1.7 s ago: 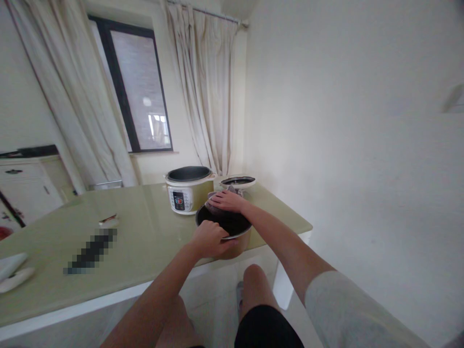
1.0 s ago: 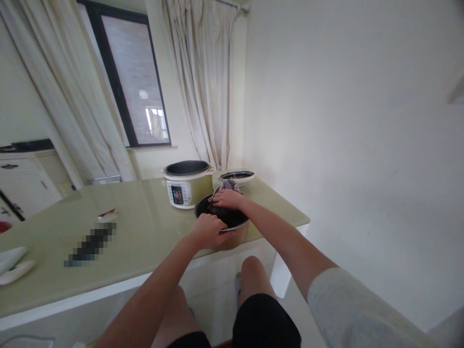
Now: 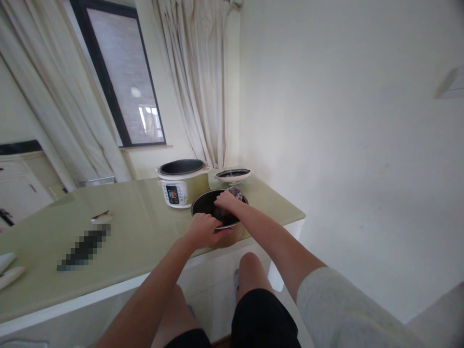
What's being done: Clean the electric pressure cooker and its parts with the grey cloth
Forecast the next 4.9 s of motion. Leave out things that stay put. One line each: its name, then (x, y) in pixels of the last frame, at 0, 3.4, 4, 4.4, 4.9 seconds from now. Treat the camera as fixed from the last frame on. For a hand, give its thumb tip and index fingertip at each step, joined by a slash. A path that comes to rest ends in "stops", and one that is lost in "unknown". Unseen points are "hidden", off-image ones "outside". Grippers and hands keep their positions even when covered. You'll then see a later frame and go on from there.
grey patterned cloth: (232, 196) hidden (238, 214) (214, 223) (212, 219)
left hand: (231, 229)/(218, 232) (234, 225)/(218, 229) (232, 223)/(239, 210) (203, 219)/(218, 222) unknown

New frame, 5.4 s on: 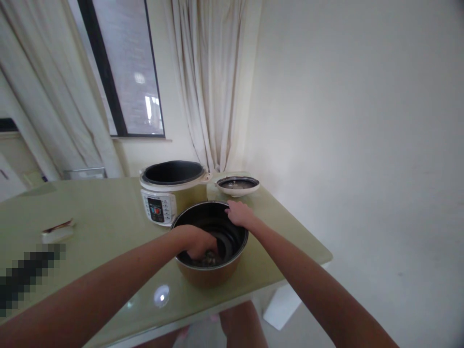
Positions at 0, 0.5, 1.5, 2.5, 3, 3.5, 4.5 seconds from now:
grey patterned cloth: (204, 245) (202, 239) (208, 244) (209, 245) (201, 251) (203, 256) (194, 214)
copper-coloured inner pot with black lining: (210, 244) (207, 240) (205, 246) (204, 249) (207, 247) (207, 248) (202, 257)
right hand: (226, 211)/(227, 210) (229, 210)/(230, 209) (223, 211)/(224, 209) (221, 212)/(223, 210) (221, 213)/(223, 210) (221, 213)/(222, 210) (202, 201)/(214, 174)

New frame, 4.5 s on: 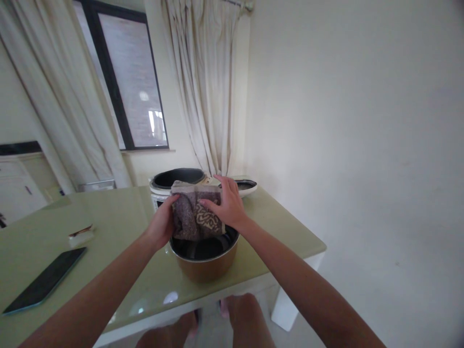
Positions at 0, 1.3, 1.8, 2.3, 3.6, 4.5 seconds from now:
grey patterned cloth: (196, 211) (199, 217) (204, 222) (211, 251) (213, 258) hidden
copper-coloured inner pot with black lining: (205, 247) (205, 247) (209, 245) (210, 242) (217, 250) (214, 252)
left hand: (182, 195)/(193, 196) (190, 199)/(191, 191) (187, 217)/(191, 208) (184, 222)/(192, 209) (198, 218)/(203, 209) (200, 219)/(206, 211)
right hand: (203, 199)/(213, 176) (199, 201)/(204, 185) (209, 233)/(204, 222) (195, 251)/(194, 250) (193, 257)/(198, 256) unknown

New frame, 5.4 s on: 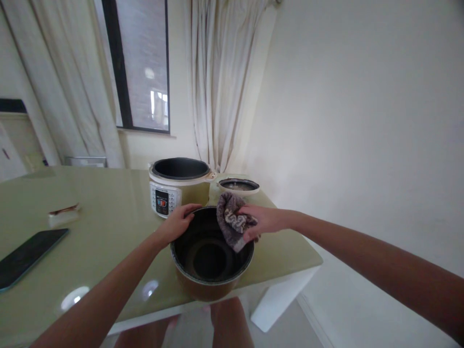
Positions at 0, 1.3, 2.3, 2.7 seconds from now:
grey patterned cloth: (234, 220) (226, 221) (233, 228) (237, 232)
copper-coloured inner pot with black lining: (212, 252) (213, 249) (209, 254) (218, 260)
left hand: (196, 215)/(204, 207) (187, 217)/(195, 207) (178, 231)/(186, 218) (210, 295)/(198, 277)
right hand: (240, 233)/(237, 219) (218, 214)/(219, 205) unknown

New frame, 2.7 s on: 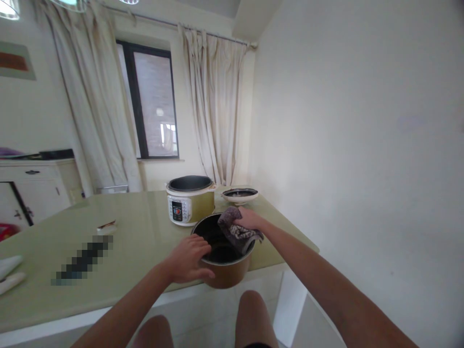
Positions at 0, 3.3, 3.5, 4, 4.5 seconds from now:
grey patterned cloth: (238, 230) (220, 221) (224, 223) stops
copper-coloured inner pot with black lining: (223, 250) (204, 241) (207, 241) stops
left hand: (216, 270)/(207, 261) (231, 244)/(225, 249) (234, 243)/(228, 246) (209, 251)/(198, 253) (222, 250)/(211, 255)
right hand: (234, 223)/(236, 214) (232, 213)/(231, 214) (232, 217)/(233, 215) (227, 219)/(229, 217) (231, 220)/(231, 217)

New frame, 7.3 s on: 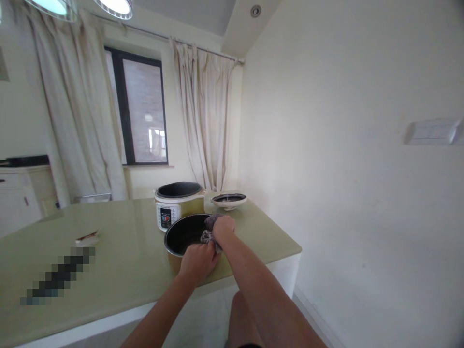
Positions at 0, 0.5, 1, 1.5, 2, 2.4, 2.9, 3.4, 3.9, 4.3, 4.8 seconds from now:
grey patterned cloth: (209, 230) (205, 232) (202, 233) (202, 231) (207, 231) (208, 228) (216, 231) (212, 225) (216, 226) stops
copper-coloured inner pot with black lining: (193, 247) (189, 246) (186, 243) (185, 245) (191, 250) (194, 245) (202, 249) (197, 243) (202, 244) stops
left hand: (215, 249)/(210, 250) (188, 256)/(182, 261) (182, 246)/(176, 254) (192, 245)/(184, 257) (194, 252)/(186, 268) (184, 236)/(182, 250) (201, 253)/(193, 266) (220, 247)/(215, 249) (203, 240)/(198, 254) (215, 255)/(202, 261) (226, 250)/(220, 249)
right hand: (219, 225)/(219, 225) (213, 229)/(213, 225) (208, 229)/(210, 225) (207, 232)/(209, 226) (210, 227)/(213, 224) (215, 225)/(216, 222) (220, 224)/(222, 221) (213, 222)/(218, 221) (225, 218)/(225, 219) stops

